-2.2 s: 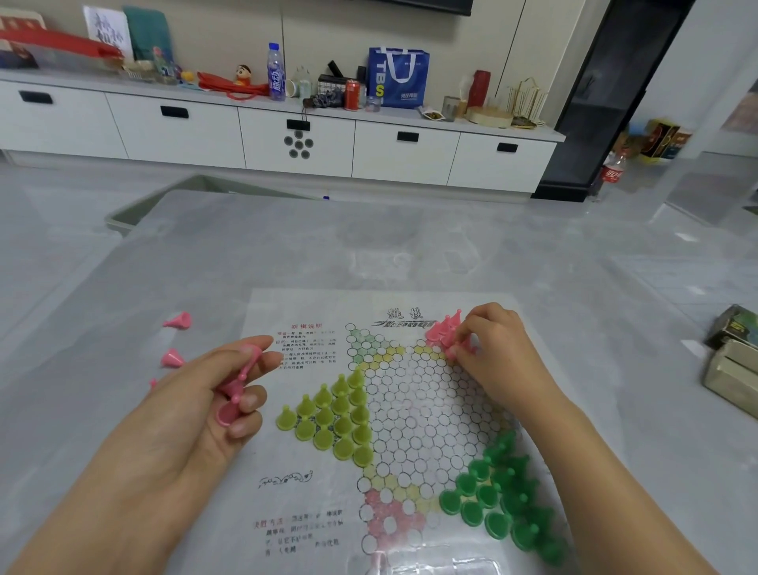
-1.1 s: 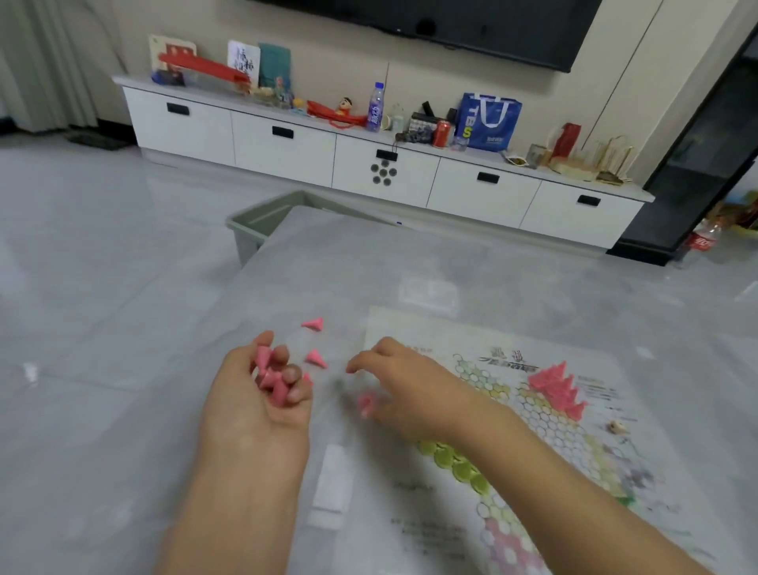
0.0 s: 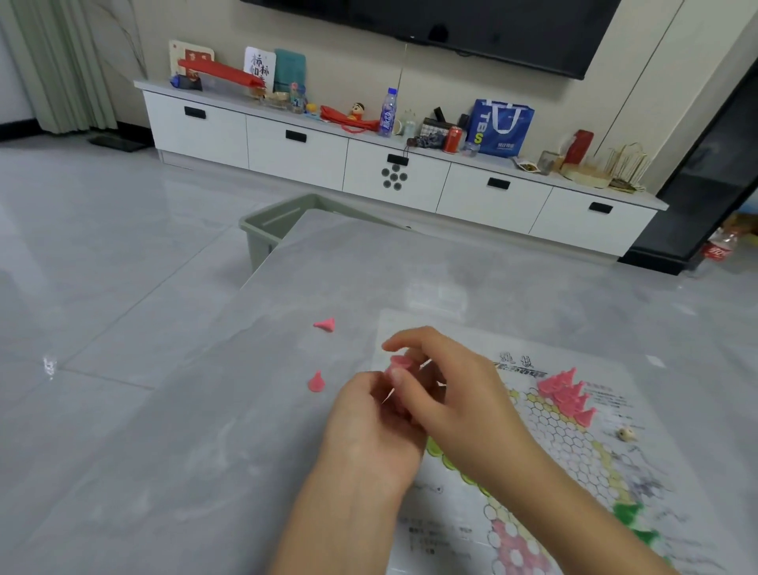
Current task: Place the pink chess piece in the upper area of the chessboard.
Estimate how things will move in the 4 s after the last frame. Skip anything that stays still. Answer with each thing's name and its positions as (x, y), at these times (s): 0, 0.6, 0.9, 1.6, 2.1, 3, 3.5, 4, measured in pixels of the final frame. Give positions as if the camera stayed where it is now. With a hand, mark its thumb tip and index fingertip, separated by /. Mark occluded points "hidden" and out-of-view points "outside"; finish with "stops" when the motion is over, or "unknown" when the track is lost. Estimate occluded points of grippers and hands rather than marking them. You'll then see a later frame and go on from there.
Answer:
handful of pink cone pieces: (400, 401) (421, 413) (414, 404) (421, 420) (416, 415) (467, 418) (461, 417) (432, 422)
pink cone piece: (400, 363) (566, 319) (685, 334) (557, 391) (553, 389) hidden hidden hidden
pink cone piece: hidden hidden hidden hidden hidden (493, 407) (489, 404) (548, 378)
left hand: (408, 382)/(415, 366) (444, 384)/(451, 379) (426, 383)/(448, 376) (452, 371)/(465, 368) (439, 369)/(461, 370) (506, 414)/(502, 412) (503, 414)/(502, 409) (457, 381)/(457, 391)
right hand: (389, 367)/(372, 354) (557, 317)/(544, 305) (672, 328)/(675, 327) (552, 382)/(548, 383) (547, 386)/(541, 384) (554, 345)/(535, 341) (494, 395)/(480, 391) (540, 368)/(542, 368)

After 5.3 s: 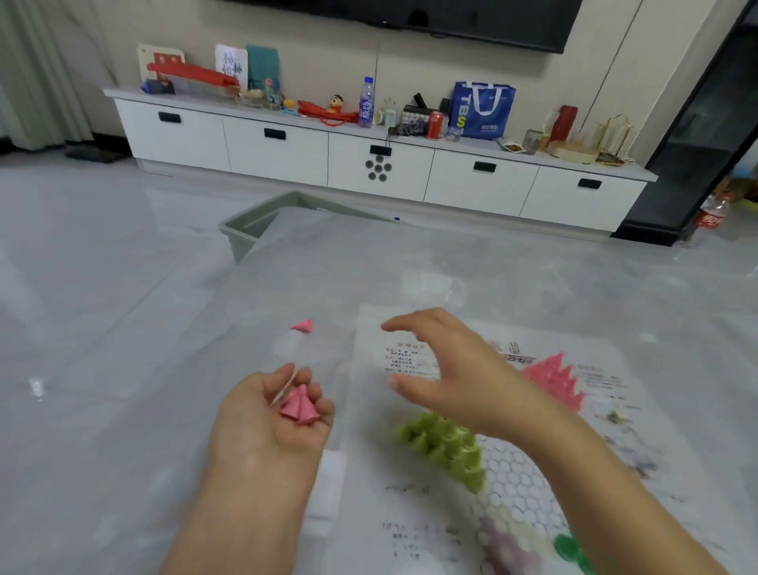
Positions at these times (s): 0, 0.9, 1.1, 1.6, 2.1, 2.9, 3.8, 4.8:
handful of pink cone pieces: (298, 404) (242, 390) (347, 412) (414, 444) (445, 439) (437, 429) (489, 480) (459, 473)
pink cone piece: (303, 326) hidden hidden (563, 341) (628, 391) (586, 414) hidden hidden
pink cone piece: hidden hidden hidden hidden hidden hidden (517, 437) (561, 404)
left hand: (295, 376)/(299, 366) (231, 354)/(233, 339) (349, 375)/(356, 364) (428, 411)/(430, 391) (481, 444)/(448, 427) (451, 448)/(444, 401) (521, 427)/(528, 452) (470, 478)/(483, 435)
right hand: (383, 375)/(372, 320) (283, 338)/(298, 346) (310, 362)/(328, 376) (547, 336)/(548, 342) (626, 391)/(630, 390) (587, 406)/(585, 410) (574, 414)/(561, 406) (566, 389)/(561, 404)

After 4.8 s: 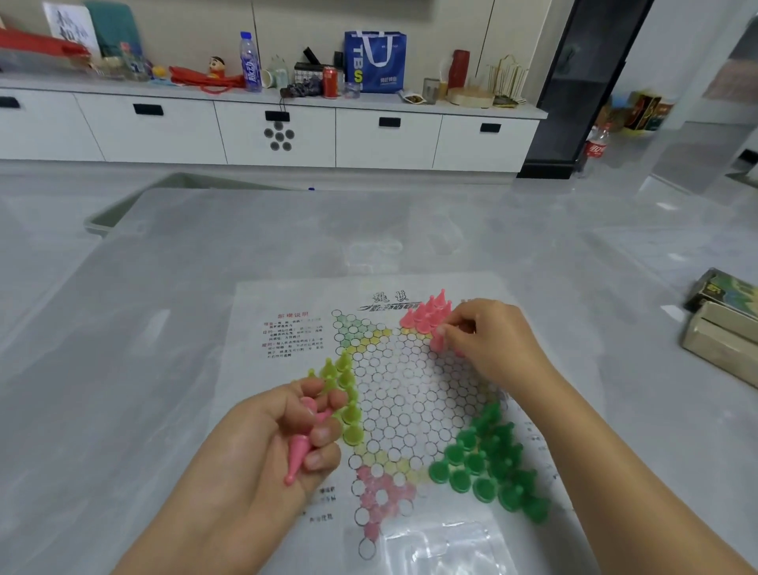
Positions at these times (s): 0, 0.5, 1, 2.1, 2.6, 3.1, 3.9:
pink cone piece: hidden hidden hidden (347, 406) (440, 322) (428, 334) (431, 335)
right hand: (441, 326)/(437, 340) (445, 326)/(444, 338) (443, 327)/(442, 339) (345, 376)/(336, 389) (436, 308)/(428, 320) (431, 318)/(423, 330) (438, 300)/(434, 316)

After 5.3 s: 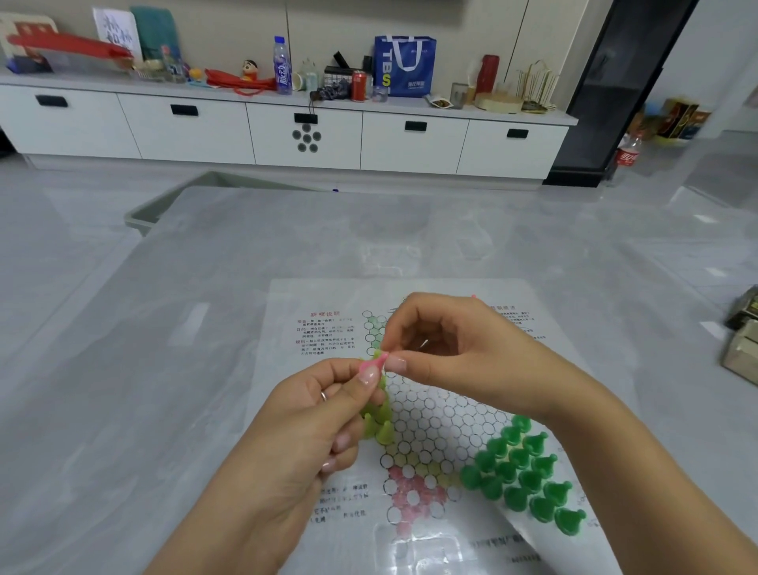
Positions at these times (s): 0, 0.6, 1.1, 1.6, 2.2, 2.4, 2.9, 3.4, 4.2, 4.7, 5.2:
pink cone piece: (372, 366) (404, 319) (441, 325) (444, 335) (444, 334) (444, 337) hidden hidden hidden hidden hidden
pink cone piece: hidden (321, 435) (296, 402) (284, 401) (285, 402) (286, 401) (286, 354) (316, 371) (420, 300) (419, 328) (427, 332)
left hand: (383, 373)/(387, 383) (357, 376)/(370, 359) (294, 413)/(302, 357) (301, 385)/(303, 354) (300, 390)/(302, 354) (298, 388)/(300, 354) (306, 337)/(313, 323) (336, 359)/(326, 313) (328, 365)/(296, 289) (294, 357)/(259, 301) (299, 361)/(267, 306)
right hand: (381, 363)/(378, 355) (412, 308)/(404, 311) (453, 318)/(441, 328) (446, 323)/(437, 336) (448, 318)/(437, 335) (468, 308)/(463, 326) (465, 333)/(456, 339) (455, 289)/(447, 296) (414, 291)/(411, 296) (416, 313)/(417, 313) (417, 319)/(423, 318)

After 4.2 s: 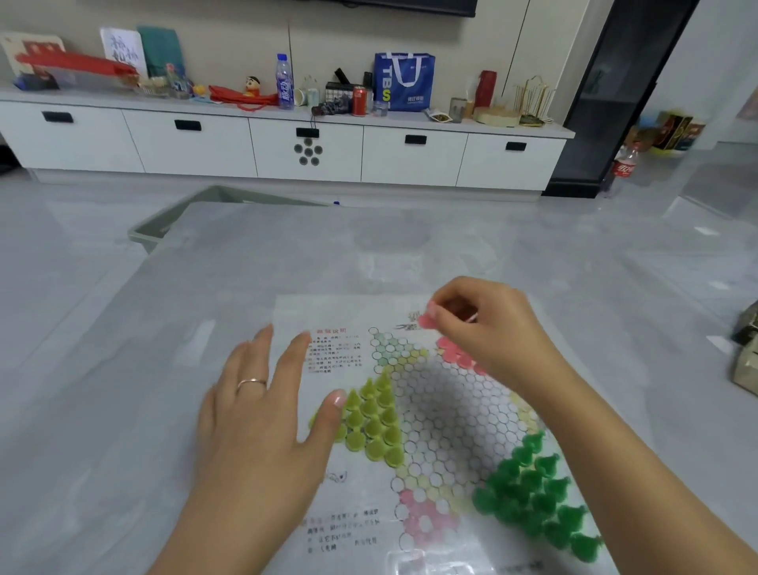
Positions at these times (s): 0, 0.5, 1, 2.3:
pink cone piece: (428, 318) (425, 344) (433, 348) (434, 348)
left hand: (340, 389)/(305, 309) (302, 378)/(267, 320) (308, 382)/(274, 325) (304, 443)/(277, 383)
right hand: (422, 310)/(419, 315) (423, 330)/(423, 329) (424, 335)/(429, 334) (435, 402)/(423, 388)

